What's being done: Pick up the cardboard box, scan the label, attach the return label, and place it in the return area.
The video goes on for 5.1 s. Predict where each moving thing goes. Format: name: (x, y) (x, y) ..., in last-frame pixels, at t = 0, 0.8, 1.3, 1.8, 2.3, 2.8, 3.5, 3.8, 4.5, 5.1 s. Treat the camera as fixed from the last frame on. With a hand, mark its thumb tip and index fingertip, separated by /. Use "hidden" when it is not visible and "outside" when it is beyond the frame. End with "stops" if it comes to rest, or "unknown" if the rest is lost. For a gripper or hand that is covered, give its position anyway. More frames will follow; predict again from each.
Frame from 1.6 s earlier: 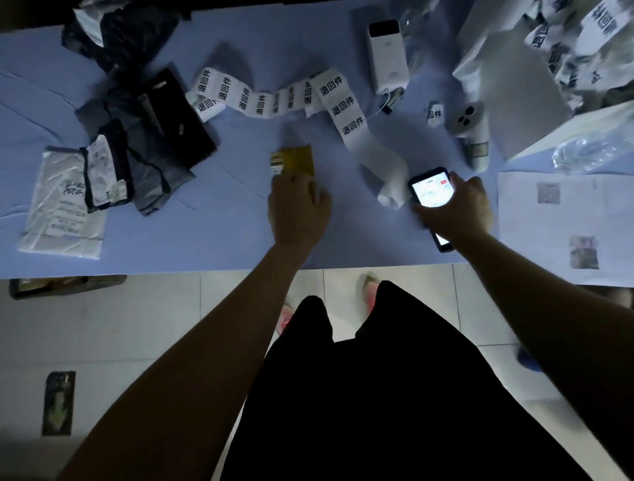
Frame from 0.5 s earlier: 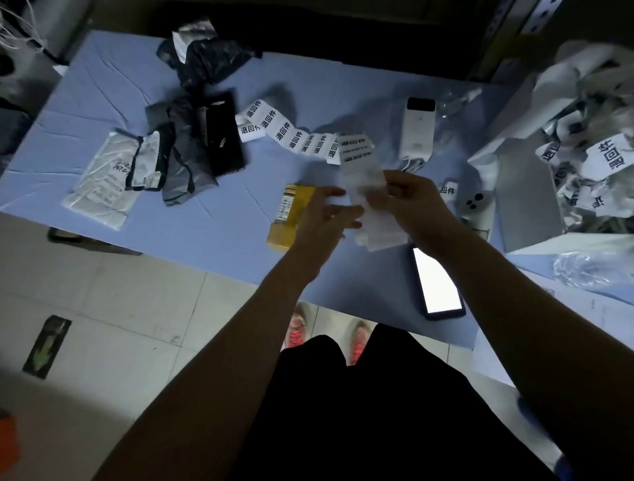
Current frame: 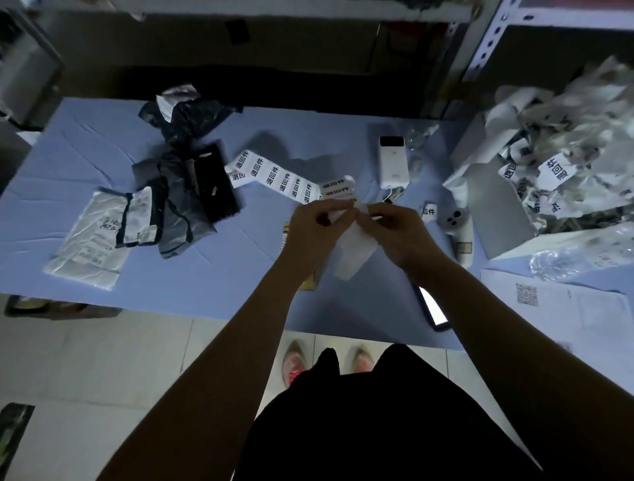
small yellow-brown cardboard box: (306, 275) (306, 275) (306, 275) (306, 275) (306, 275) (306, 275) (306, 275) (306, 275) (292, 258) (40, 321)
long strip of white return labels: (335, 188) (343, 215) (327, 192) (341, 209) (351, 195) (341, 207) stops
white return sticker: hidden hidden hidden hidden (314, 173) (319, 220) (298, 247) (302, 243) (301, 253) (63, 297)
left hand: (351, 212)/(350, 204) (352, 218)/(353, 210) (309, 180)/(317, 184) (334, 188)/(338, 187) (305, 169)/(312, 169) (323, 250)/(302, 205) (290, 238)/(293, 240) (298, 231)/(302, 232) (286, 248)/(283, 250) (50, 334)/(43, 308)
right hand: (360, 215)/(354, 215) (367, 224)/(359, 225) (398, 225)/(402, 239) (357, 208)/(366, 191) (395, 227)/(405, 211) (325, 217)/(331, 206) (305, 241)/(311, 237) (312, 240)/(308, 237) (315, 251)/(313, 248) (76, 310)/(68, 284)

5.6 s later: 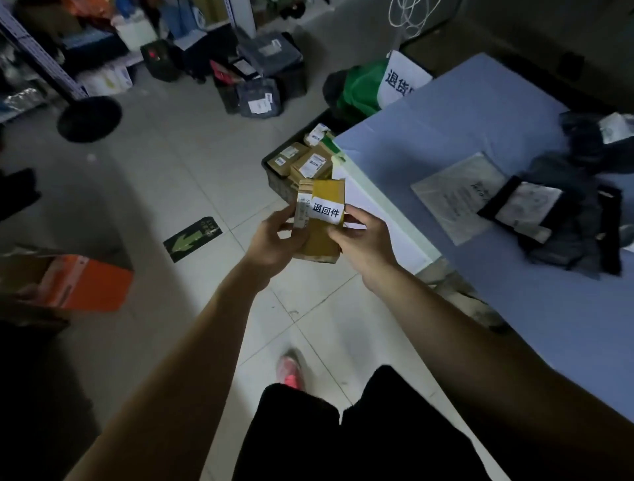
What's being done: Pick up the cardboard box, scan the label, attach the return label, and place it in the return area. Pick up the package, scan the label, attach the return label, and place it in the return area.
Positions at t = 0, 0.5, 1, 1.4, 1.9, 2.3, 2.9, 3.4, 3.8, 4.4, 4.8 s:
small yellow-brown cardboard box: (320, 220) (280, 126) (288, 118) (285, 150) (279, 108) hidden hidden hidden hidden hidden hidden
small black package with white shipping label: (525, 208) (525, 208) (525, 208) (525, 208) (525, 208) (525, 208) (525, 208) (526, 206) (519, 223) (624, 303) (631, 360)
white return sticker: (326, 210) (287, 127) (291, 122) (287, 153) hidden hidden hidden hidden hidden hidden hidden
left hand: (304, 224)/(301, 202) (273, 133)/(275, 123) (285, 125)/(285, 124) (279, 154)/(282, 150) (297, 98)/(308, 90) (351, 56)/(368, 40) (457, 173)/(475, 159) (511, 207)/(501, 199) (514, 223)/(514, 223) outside/(626, 276) (633, 357)/outside
right hand: (327, 226)/(333, 205) (283, 137)/(290, 129) (289, 126)/(297, 124) (286, 158)/(290, 156) (309, 110)/(321, 104) (372, 96)/(394, 84) (489, 225)/(528, 220) (525, 221)/(556, 220) (542, 227)/(563, 233) outside outside

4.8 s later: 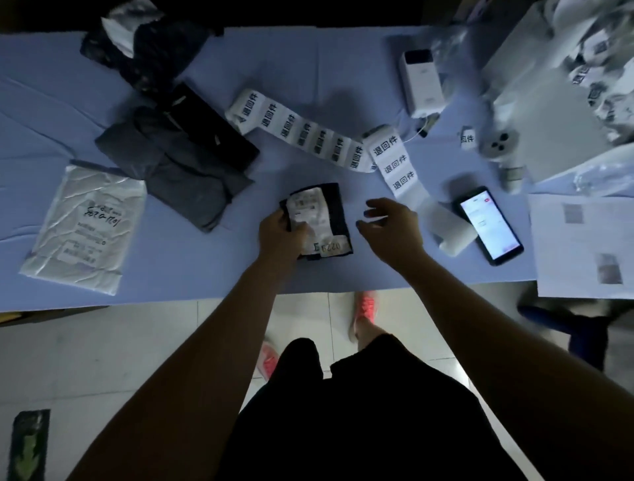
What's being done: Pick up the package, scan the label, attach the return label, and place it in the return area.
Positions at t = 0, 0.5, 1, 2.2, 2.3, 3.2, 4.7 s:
black handheld scanner with lit screen: (489, 226) (490, 222) (486, 212) (474, 162) (477, 164) (472, 216) (478, 219)
long strip of white return labels: (374, 149) (374, 149) (374, 149) (374, 149) (374, 149) (374, 149) (378, 186)
small black package with white shipping label: (317, 222) (322, 193) (322, 159) (319, 92) (316, 93) (320, 201) (327, 207)
left hand: (306, 229)/(307, 216) (323, 195)/(312, 185) (317, 163)/(317, 150) (286, 74)/(291, 110) (288, 75)/(295, 106) (314, 198)/(296, 182) (386, 172)/(387, 154)
right hand: (358, 223)/(366, 206) (463, 223)/(492, 194) (458, 206)/(480, 195) (424, 166)/(448, 114) (425, 168)/(449, 112) (444, 216)/(474, 194) (406, 181)/(390, 173)

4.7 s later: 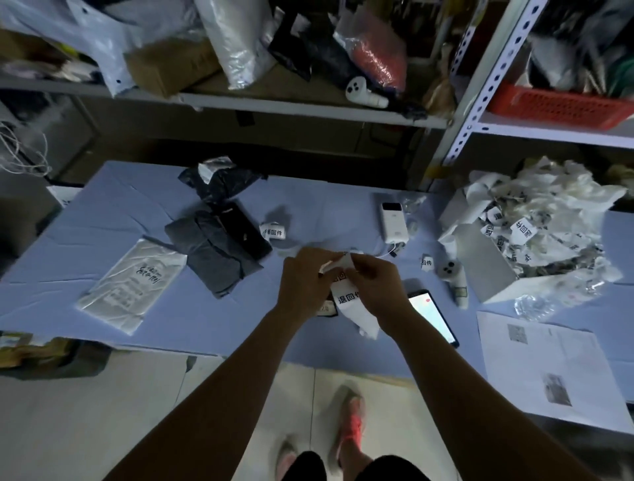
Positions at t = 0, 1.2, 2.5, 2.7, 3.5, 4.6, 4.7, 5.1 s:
long strip of white return labels: (342, 278) (361, 281) stops
small black package with white shipping label: (326, 306) (326, 306) (326, 306) (326, 306) (272, 280) outside outside outside
white return sticker: hidden (300, 235) (306, 299) (308, 310) (274, 301) outside outside outside
left hand: (339, 264)/(342, 254) (282, 234)/(286, 229) (295, 291)/(294, 287) (299, 300)/(298, 302) (258, 286)/(255, 270) outside outside outside
right hand: (352, 271)/(338, 263) (387, 267)/(392, 256) (307, 302)/(316, 292) (315, 310)/(316, 307) (287, 298)/(287, 295) outside outside outside

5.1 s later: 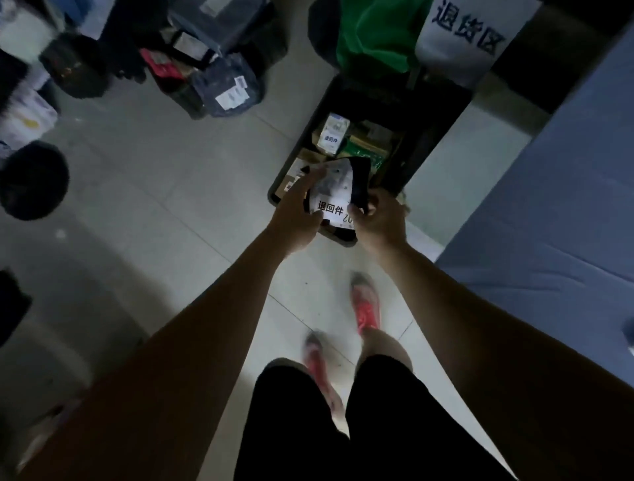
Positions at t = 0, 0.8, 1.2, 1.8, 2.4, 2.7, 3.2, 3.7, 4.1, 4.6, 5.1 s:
small black package with white shipping label: (337, 193) (327, 191) (322, 198) stops
white return sticker: (331, 208) (317, 201) (318, 203) (318, 203) (318, 203) (318, 203) (318, 203) hidden hidden hidden hidden
left hand: (315, 211)/(322, 171) (311, 193)/(319, 172) (363, 95)/(381, 60) unknown
right hand: (351, 204)/(361, 197) (334, 201)/(344, 193) (405, 138)/(423, 116) outside outside outside outside outside outside outside outside

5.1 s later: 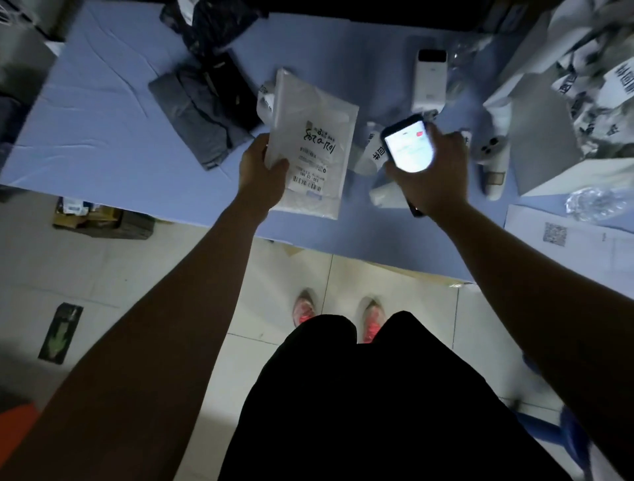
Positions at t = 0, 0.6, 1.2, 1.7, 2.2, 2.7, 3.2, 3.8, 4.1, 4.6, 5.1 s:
black handheld scanner with lit screen: (414, 161) (379, 142) (377, 148) (366, 155) (402, 168) (478, 214) (473, 210) (467, 193) stops
long strip of white return labels: (372, 156) (372, 156) (372, 156) (372, 156) (372, 156) (380, 149) (387, 149) (380, 140) (360, 146) (357, 154) (355, 131)
white padded mailer: (311, 147) (287, 104) (284, 95) (271, 88) (286, 119) (296, 170) stops
left hand: (282, 161)/(281, 140) (252, 126)/(253, 104) (249, 118)/(246, 95) (234, 112)/(235, 90) (252, 133)/(248, 114) (402, 195)/(378, 171) (409, 172)/(403, 176) (379, 163)/(367, 167) (350, 140)/(352, 123) (337, 140)/(342, 137) (340, 123)/(342, 110)
right hand: (387, 163)/(418, 137) (361, 167)/(379, 111) (360, 172)/(380, 115) (355, 178)/(369, 116) (377, 176)/(408, 148) (451, 205)/(490, 194) (448, 212)/(482, 191) (388, 137)/(387, 139) (360, 138)/(364, 151) (349, 147)/(343, 155) (346, 129)/(339, 124)

